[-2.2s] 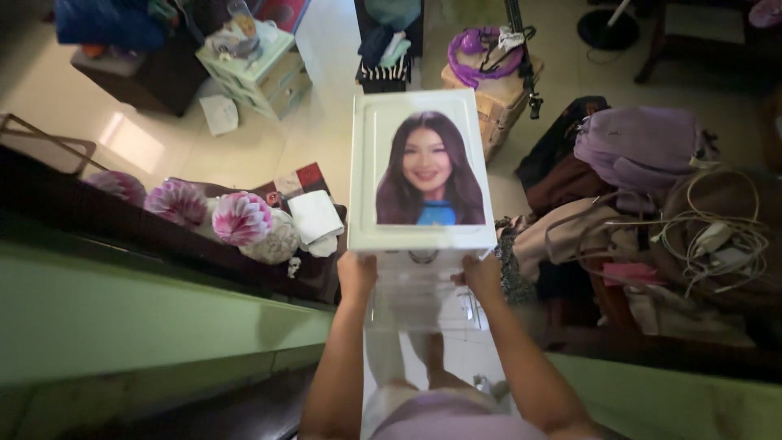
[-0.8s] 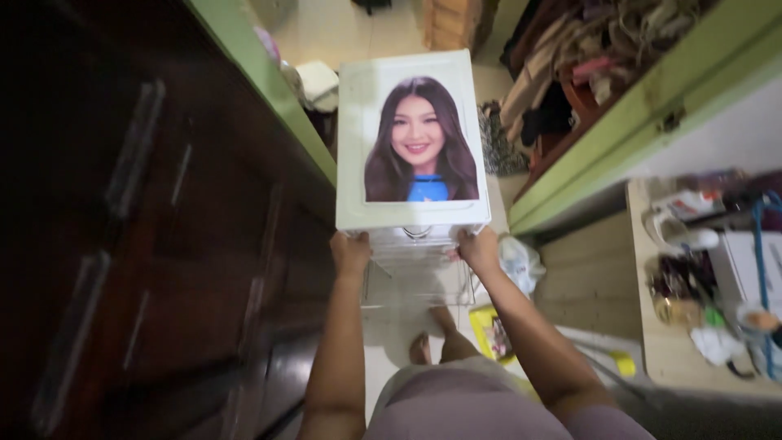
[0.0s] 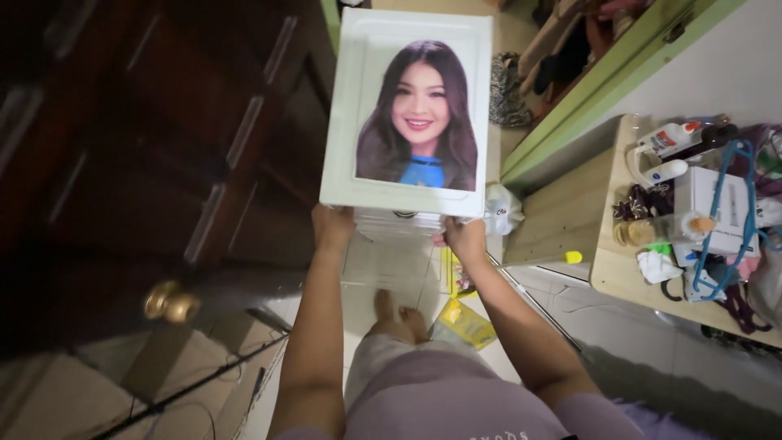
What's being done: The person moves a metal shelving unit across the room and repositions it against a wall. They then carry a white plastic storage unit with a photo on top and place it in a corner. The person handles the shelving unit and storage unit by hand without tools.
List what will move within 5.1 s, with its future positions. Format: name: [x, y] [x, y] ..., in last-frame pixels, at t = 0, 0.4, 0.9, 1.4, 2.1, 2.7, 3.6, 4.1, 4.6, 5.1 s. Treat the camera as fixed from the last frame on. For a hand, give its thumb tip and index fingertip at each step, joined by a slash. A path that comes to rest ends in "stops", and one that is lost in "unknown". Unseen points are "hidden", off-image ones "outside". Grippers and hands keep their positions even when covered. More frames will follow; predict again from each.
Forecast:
white plastic storage unit: [406, 159] [409, 186] [398, 252] [385, 329] [383, 432] outside outside stops
cut-out portrait photo of a woman: [418, 120] [427, 146] [413, 221] [387, 329] outside outside outside stops
dark wooden door with brass knob: [171, 171] [171, 171] [171, 171] [171, 171] [171, 171] [171, 171] [171, 171] [117, 131] [209, 195] [304, 324]
left hand: [348, 201]/[343, 196] [350, 227]/[344, 220] [332, 304]/[331, 298] [316, 421]/[305, 402] outside outside outside [21, 387]/outside [89, 426]/[69, 403] outside
right hand: [447, 218]/[445, 212] [449, 252]/[453, 247] [439, 322]/[443, 315] [434, 413]/[433, 399] outside outside outside outside outside outside

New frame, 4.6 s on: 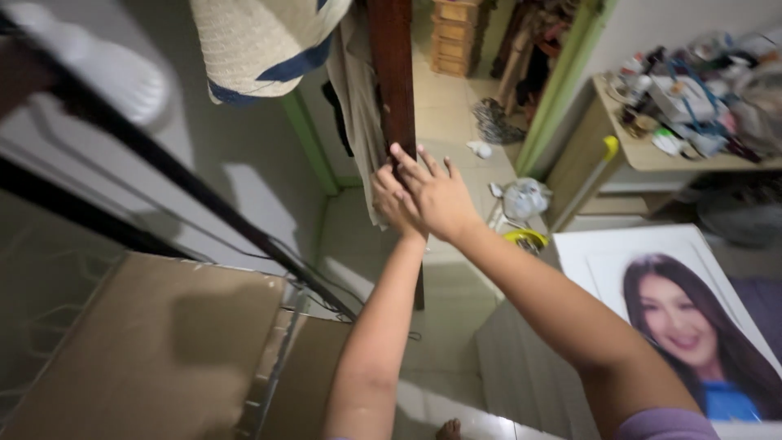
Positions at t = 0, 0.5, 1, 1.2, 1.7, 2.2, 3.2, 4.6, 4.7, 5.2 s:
white plastic storage unit: [605, 342] [605, 342] [628, 355] [621, 353] [676, 370] [666, 352] [604, 341] [389, 196] [380, 188] [367, 173]
cut-out portrait photo of a woman: [690, 342] [690, 342] [690, 342] [697, 352] [736, 375] outside [661, 334] [383, 163] [374, 152] [352, 133]
dark wooden door with brass knob: [397, 110] [481, 131] [481, 120] stops
left hand: [411, 170]/[394, 168] [541, 222]/[520, 195] [624, 360]/[569, 296] outside/[597, 363] [717, 429]/[644, 361] outside/[705, 385] [608, 429]/[573, 384] [390, 241]/[382, 234] [385, 230]/[376, 221] [367, 197]/[360, 189]
right hand: [400, 197]/[401, 170] [536, 254]/[538, 212] outside outside/[718, 413] outside/[729, 422] outside/[700, 430] [672, 417]/[666, 417] [443, 205]/[444, 208] [432, 192]/[435, 198] [417, 173]/[417, 175]

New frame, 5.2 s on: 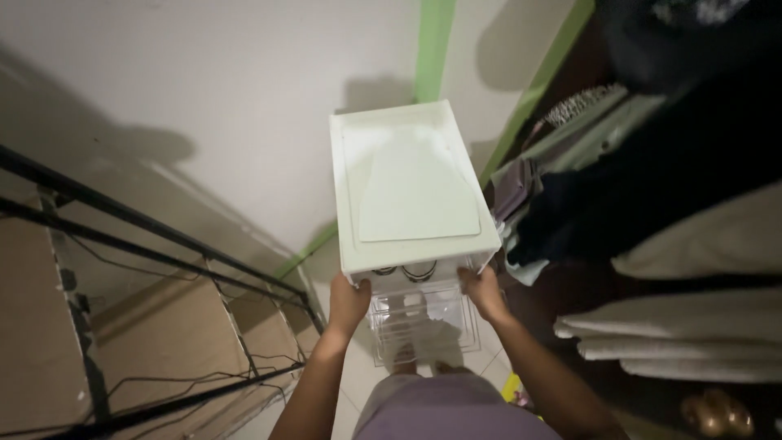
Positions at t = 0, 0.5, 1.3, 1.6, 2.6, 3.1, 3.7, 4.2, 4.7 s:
white plastic storage unit: [414, 220] [440, 206] [389, 170] [390, 157] [436, 107] [435, 82] [434, 80] [438, 63] [436, 65]
cut-out portrait photo of a woman: [415, 186] [447, 172] [382, 126] [389, 111] [450, 57] [450, 24] stops
left hand: [365, 274]/[367, 258] [397, 268]/[377, 231] [357, 231]/[354, 221] [383, 218]/[355, 195] [425, 152]/[398, 125] [435, 118]/[402, 95] [440, 115]/[407, 98] [441, 121]/[407, 101] [445, 119]/[411, 106]
right hand: [461, 269]/[460, 270] [485, 251]/[488, 242] [444, 207]/[444, 206] [452, 174]/[450, 172] [487, 137]/[485, 132] [489, 101]/[487, 97] [488, 97]/[495, 88] [504, 133]/[502, 137] [517, 101]/[518, 100]

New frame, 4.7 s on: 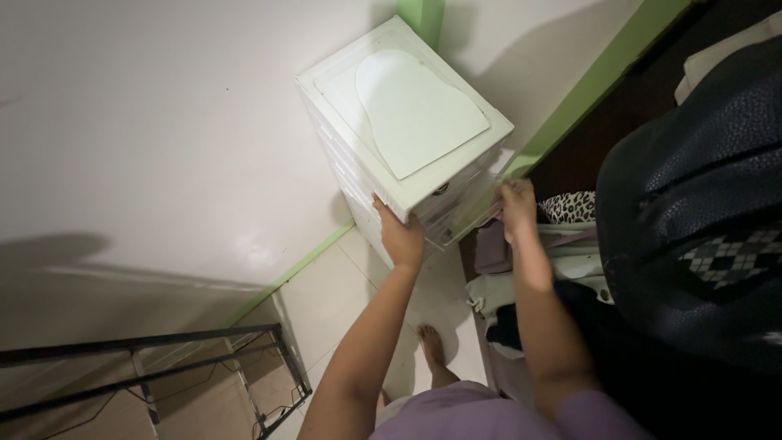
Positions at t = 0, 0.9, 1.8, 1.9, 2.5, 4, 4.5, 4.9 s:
left hand: [412, 213]/[371, 195] [404, 231]/[376, 213] [405, 227]/[393, 209] [407, 227]/[393, 210] [404, 218]/[393, 209] [434, 200]/[374, 171] [432, 207]/[378, 173] [425, 202]/[382, 171]
right hand: [503, 185]/[505, 182] [478, 181]/[530, 155] [407, 230]/[406, 220] [408, 229]/[407, 221] [416, 213]/[411, 205] [492, 214]/[510, 220] [517, 212]/[543, 198] [482, 173]/[495, 154]

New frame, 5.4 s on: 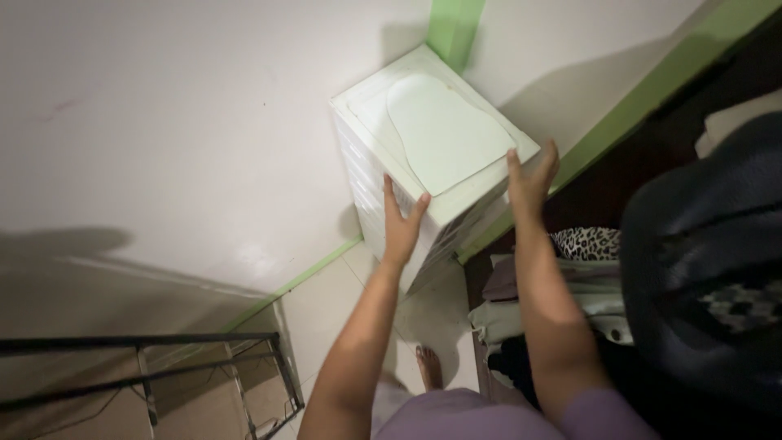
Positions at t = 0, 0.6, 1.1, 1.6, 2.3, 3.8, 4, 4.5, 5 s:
white plastic storage unit: [425, 165] [354, 79] [345, 86] [347, 85] [376, 160] [455, 353] stops
black metal shelving unit with cardboard-lined shelves: [141, 391] hidden hidden hidden hidden [82, 355] [91, 338] [179, 345] [186, 372]
left hand: [427, 194]/[386, 176] [374, 137]/[345, 133] [374, 140]/[344, 132] [373, 144]/[347, 140] [398, 245]/[391, 222] outside outside outside outside
right hand: [512, 152]/[553, 136] [405, 203]/[406, 166] [402, 200]/[400, 167] [401, 198]/[422, 167] [399, 273]/[451, 245] [308, 293]/[305, 281] [326, 278]/[320, 267] [377, 260]/[373, 246] [396, 259]/[394, 240]

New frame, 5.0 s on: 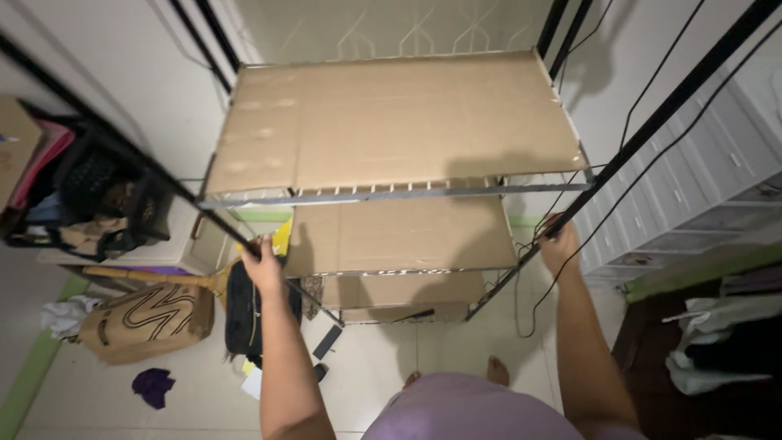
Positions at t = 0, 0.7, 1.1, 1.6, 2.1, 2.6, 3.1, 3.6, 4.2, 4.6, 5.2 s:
black metal shelving unit with cardboard-lined shelves: [397, 196] [397, 188] [382, 196] [380, 183] [384, 191] [394, 189] [401, 184] [393, 189] [394, 187] [391, 190] [399, 191]
left hand: [264, 237]/[259, 238] [200, 212]/[231, 215] [206, 219]/[222, 225] [206, 210]/[222, 215] [210, 217]/[227, 226] [211, 219]/[237, 222] [262, 241]/[262, 237] [262, 242]/[262, 241] [264, 241]/[265, 239] [261, 246]/[262, 242] [269, 254]/[261, 234]
right hand: [541, 235]/[551, 217] [611, 136]/[598, 151] [619, 128]/[607, 150] [616, 127]/[603, 150] [620, 129]/[609, 154] [609, 169]/[619, 160] [555, 220]/[576, 206] [543, 228]/[576, 205] [526, 224]/[592, 210] [523, 235]/[576, 218] [507, 273]/[551, 256]

